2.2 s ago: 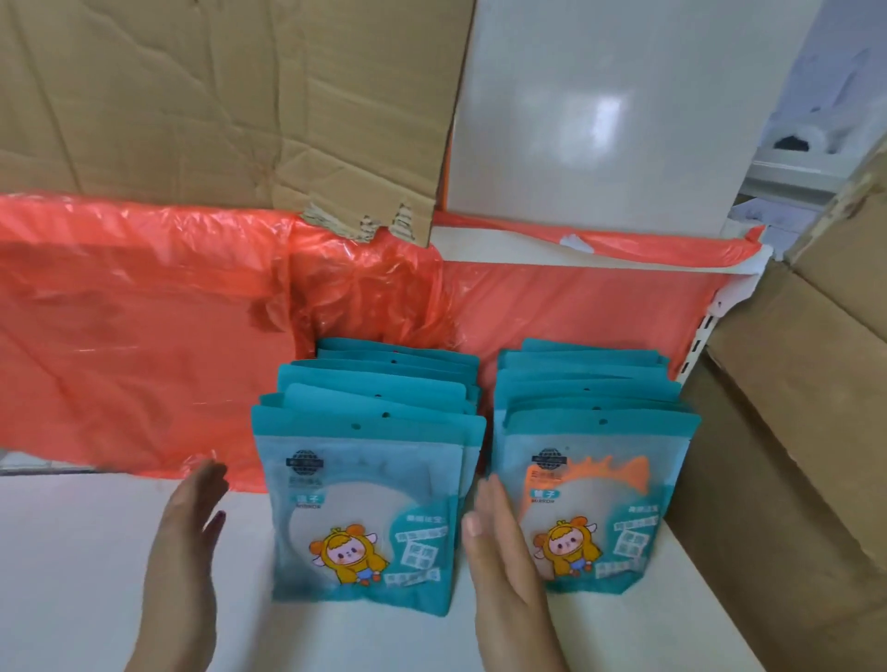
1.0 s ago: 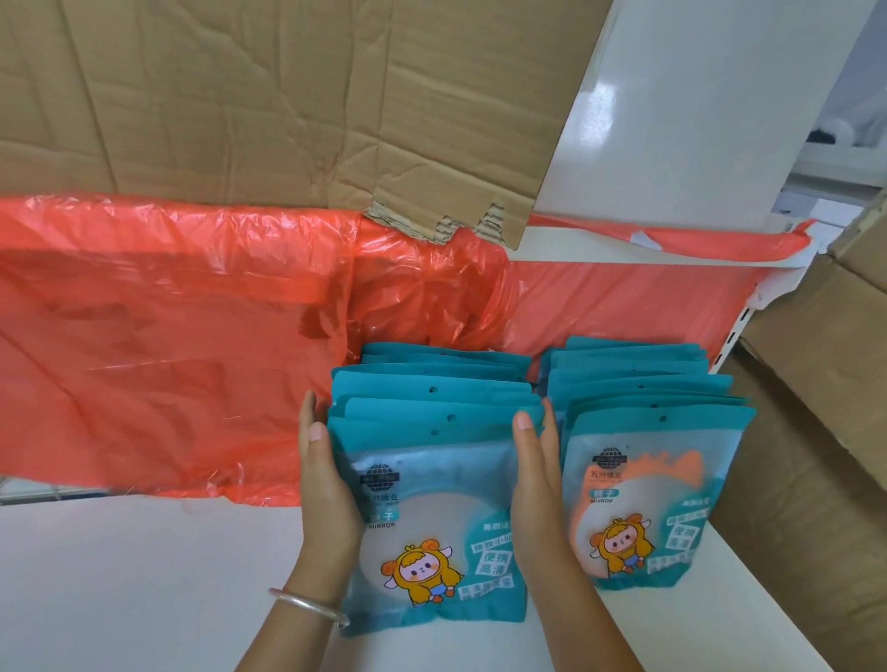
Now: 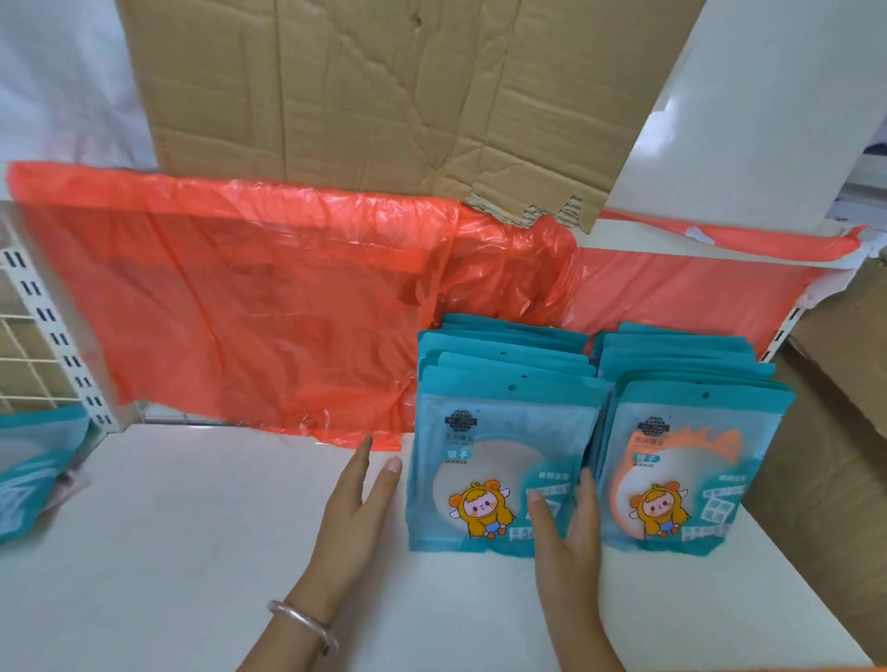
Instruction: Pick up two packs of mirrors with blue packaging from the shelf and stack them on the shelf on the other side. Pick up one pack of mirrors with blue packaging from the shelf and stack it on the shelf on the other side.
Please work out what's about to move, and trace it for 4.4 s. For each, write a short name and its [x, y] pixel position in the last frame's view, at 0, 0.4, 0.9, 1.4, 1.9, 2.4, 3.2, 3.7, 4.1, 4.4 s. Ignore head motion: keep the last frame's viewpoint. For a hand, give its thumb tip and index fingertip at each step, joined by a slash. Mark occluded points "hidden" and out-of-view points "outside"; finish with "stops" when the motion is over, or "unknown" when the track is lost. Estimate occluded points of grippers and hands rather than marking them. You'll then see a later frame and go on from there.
single teal mirror pack: [31, 464] [31, 464] [31, 464] [31, 464] [7, 478] [18, 482] [11, 491] [265, 507] [579, 543] [681, 539]
left hand: [393, 459]/[370, 424] [279, 523]/[242, 485] outside outside outside outside outside [6, 592]/[48, 558] [429, 603]/[446, 589] [571, 601]/[588, 589]
right hand: [532, 493]/[580, 456] [501, 522]/[548, 471] outside/[138, 614] outside [5, 489]/[45, 494] outside/[45, 488] [12, 495]/[10, 504] [299, 536]/[279, 532] [669, 607]/[649, 583] [791, 603]/[763, 583]

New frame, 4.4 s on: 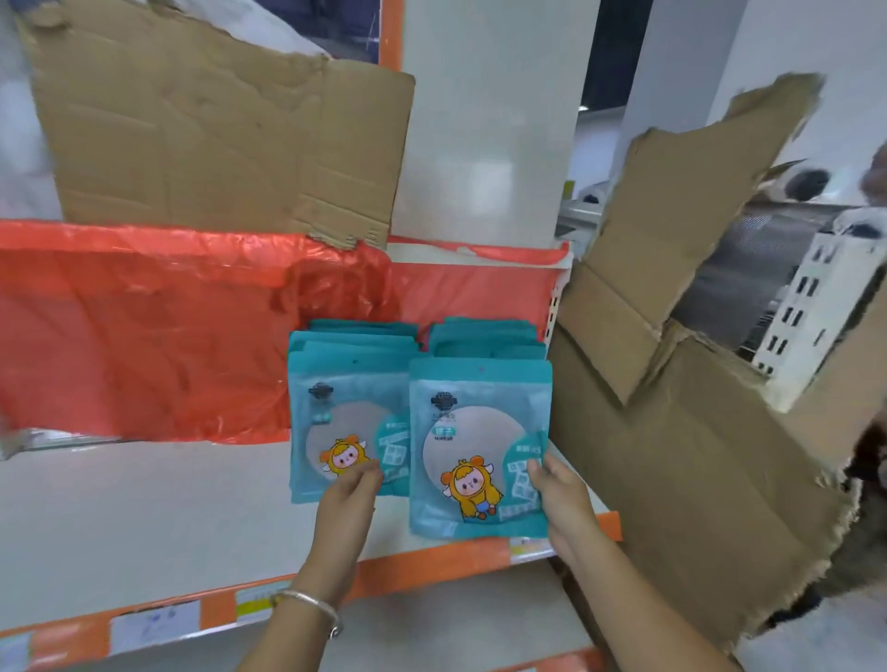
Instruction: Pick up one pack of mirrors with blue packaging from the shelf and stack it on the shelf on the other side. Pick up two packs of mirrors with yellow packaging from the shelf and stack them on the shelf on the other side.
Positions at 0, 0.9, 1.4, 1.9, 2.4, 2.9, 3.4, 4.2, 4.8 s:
single teal mirror pack: [480, 449] [487, 418] stops
left hand: [379, 470]/[390, 463] [465, 453]/[449, 425] [476, 460]/[445, 425] [431, 494]/[406, 467] [155, 597]/[137, 567] outside outside outside outside
right hand: [529, 463]/[514, 456] [523, 433]/[521, 424] [521, 437]/[530, 423] [498, 475]/[512, 451] [258, 532]/[245, 513] outside outside outside outside

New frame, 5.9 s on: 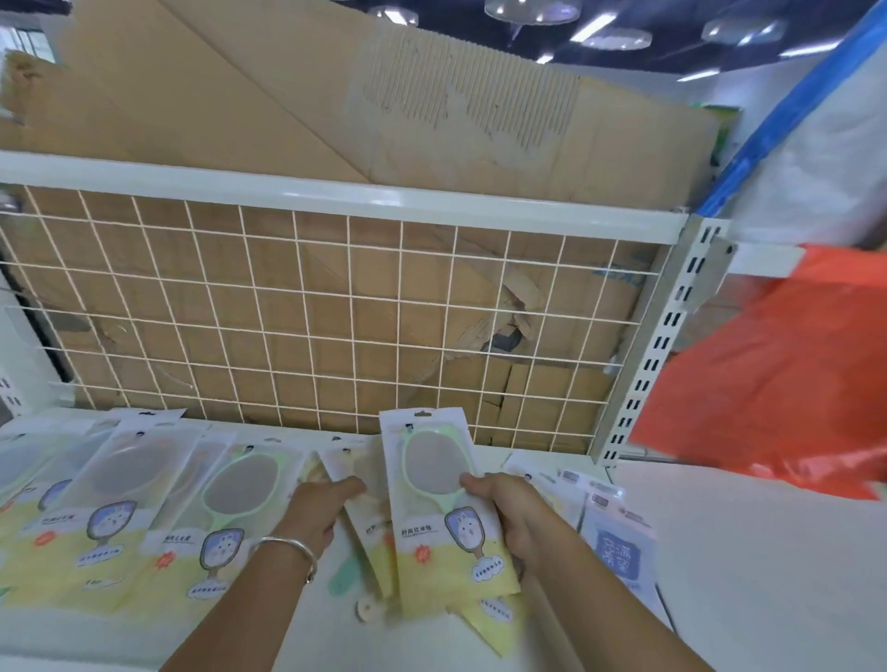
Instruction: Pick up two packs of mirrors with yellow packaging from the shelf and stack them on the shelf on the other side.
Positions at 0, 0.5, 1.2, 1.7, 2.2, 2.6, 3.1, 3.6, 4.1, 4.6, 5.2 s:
yellow pack with green mirror: [446, 509] [656, 519] outside outside [839, 424] [840, 426] [861, 425] outside [805, 413] [854, 403] outside
yellow pack with yellow mirror: [363, 506] [551, 491] [868, 530] [798, 432] [804, 431] [815, 437] [830, 447] [867, 446] [858, 436] stops
left hand: [364, 482]/[345, 493] [540, 479]/[539, 479] [845, 510]/[842, 530] [773, 422]/[767, 458] [777, 428]/[783, 459] [793, 434]/[797, 460] [810, 442]/[809, 457] [848, 439]/[845, 453] [822, 430]/[796, 420] [821, 434]/[822, 423] [844, 437]/[806, 425]
right hand: [452, 479]/[457, 489] [689, 515]/[673, 509] outside outside [856, 432]/[840, 422] [848, 431]/[832, 426] [867, 439]/[858, 439] outside [867, 456]/[870, 437] [867, 448]/[870, 438] [869, 467]/outside

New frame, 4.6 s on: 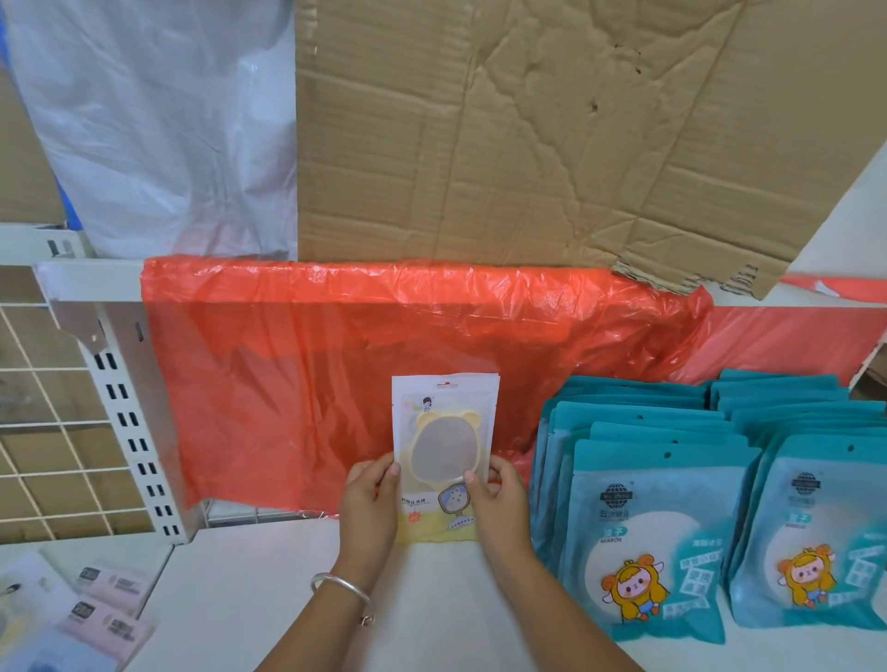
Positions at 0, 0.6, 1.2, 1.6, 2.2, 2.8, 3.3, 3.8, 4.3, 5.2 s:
yellow pack with green mirror: [436, 426] [492, 404] hidden hidden hidden hidden hidden hidden hidden hidden
yellow pack with yellow mirror: [442, 457] [442, 459] [420, 460] stops
yellow pack with yellow mirror: [17, 610] [17, 610] [17, 610] [17, 610] [62, 612] [118, 568] outside outside outside outside
left hand: [392, 469]/[404, 453] [388, 473]/[395, 456] [168, 599]/[178, 567] outside outside outside outside outside outside outside
right hand: [467, 472]/[476, 459] [463, 495]/[501, 464] [287, 579]/[291, 543] outside outside outside outside outside outside outside

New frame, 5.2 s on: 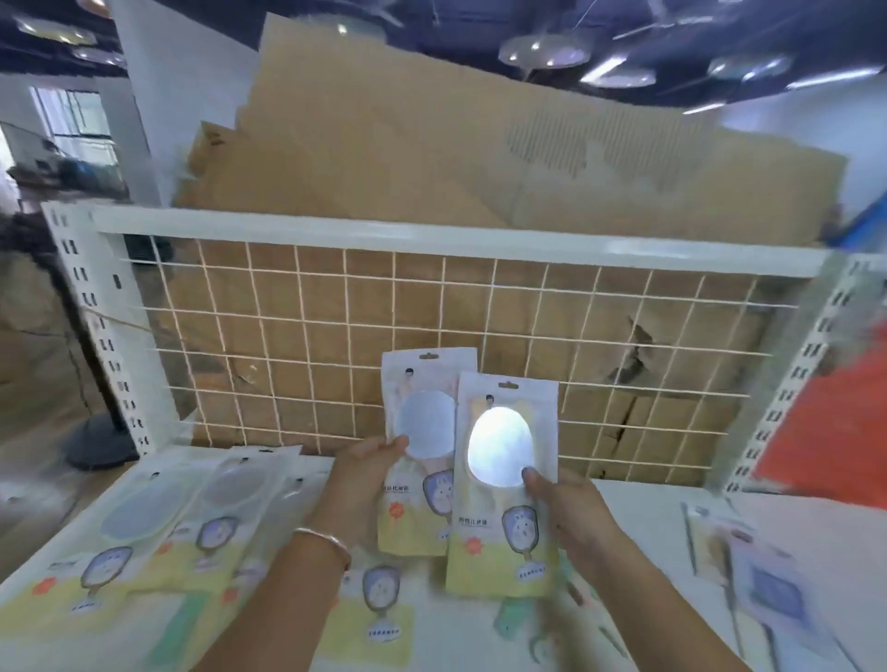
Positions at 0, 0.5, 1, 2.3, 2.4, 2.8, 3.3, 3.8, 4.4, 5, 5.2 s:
yellow pack with yellow mirror: [503, 485] outside outside outside outside outside outside outside outside outside hidden
yellow pack with pink mirror: [423, 450] [780, 534] outside outside outside outside hidden hidden hidden hidden hidden
left hand: [412, 443]/[413, 457] [768, 523]/[772, 541] outside outside outside outside outside outside outside outside/[830, 573] outside
right hand: [521, 470]/[515, 473] outside outside outside outside outside outside outside outside outside [880, 646]/[809, 617]

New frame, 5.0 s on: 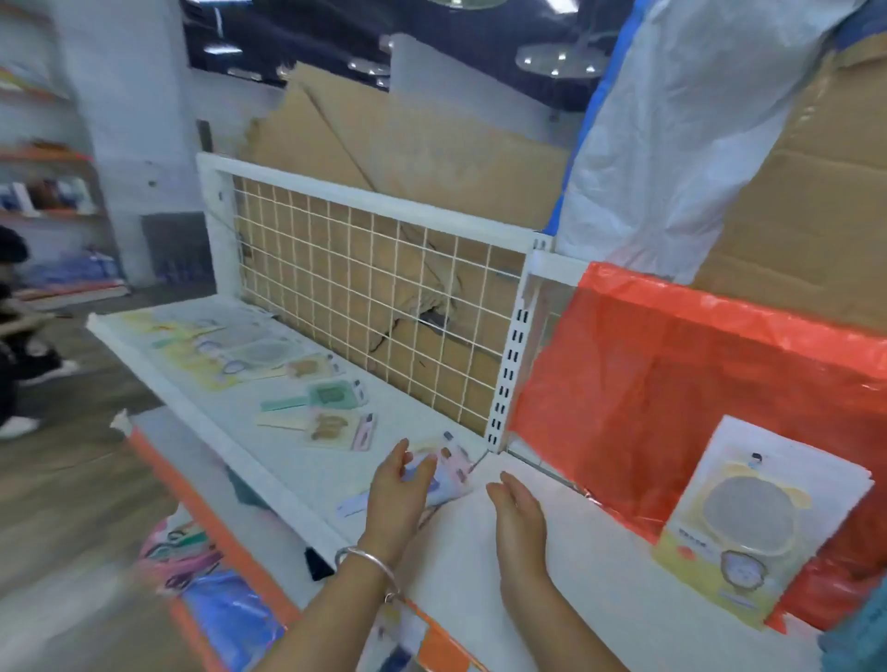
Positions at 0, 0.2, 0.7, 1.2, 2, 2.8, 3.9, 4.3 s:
yellow pack with blue mirror: hidden hidden [218, 320] [218, 320] [218, 320] [231, 326] [254, 308] [293, 331]
yellow pack with pale mirror: hidden hidden [239, 348] [239, 348] [239, 348] [248, 350] [301, 342] [340, 397]
left hand: [431, 458]/[407, 440] [287, 435]/[267, 421] [130, 381]/[125, 373] [162, 319]/[161, 318] [196, 302]/[204, 307] [242, 312]/[234, 316] [264, 296]/[253, 299] [303, 322]/[289, 327]
right hand: [490, 488]/[496, 473] [347, 442]/[356, 438] [203, 375]/[192, 377] [226, 323]/[224, 327] [236, 322]/[237, 319] [254, 325]/[252, 321] [292, 322]/[280, 321] [339, 387]/[319, 391]

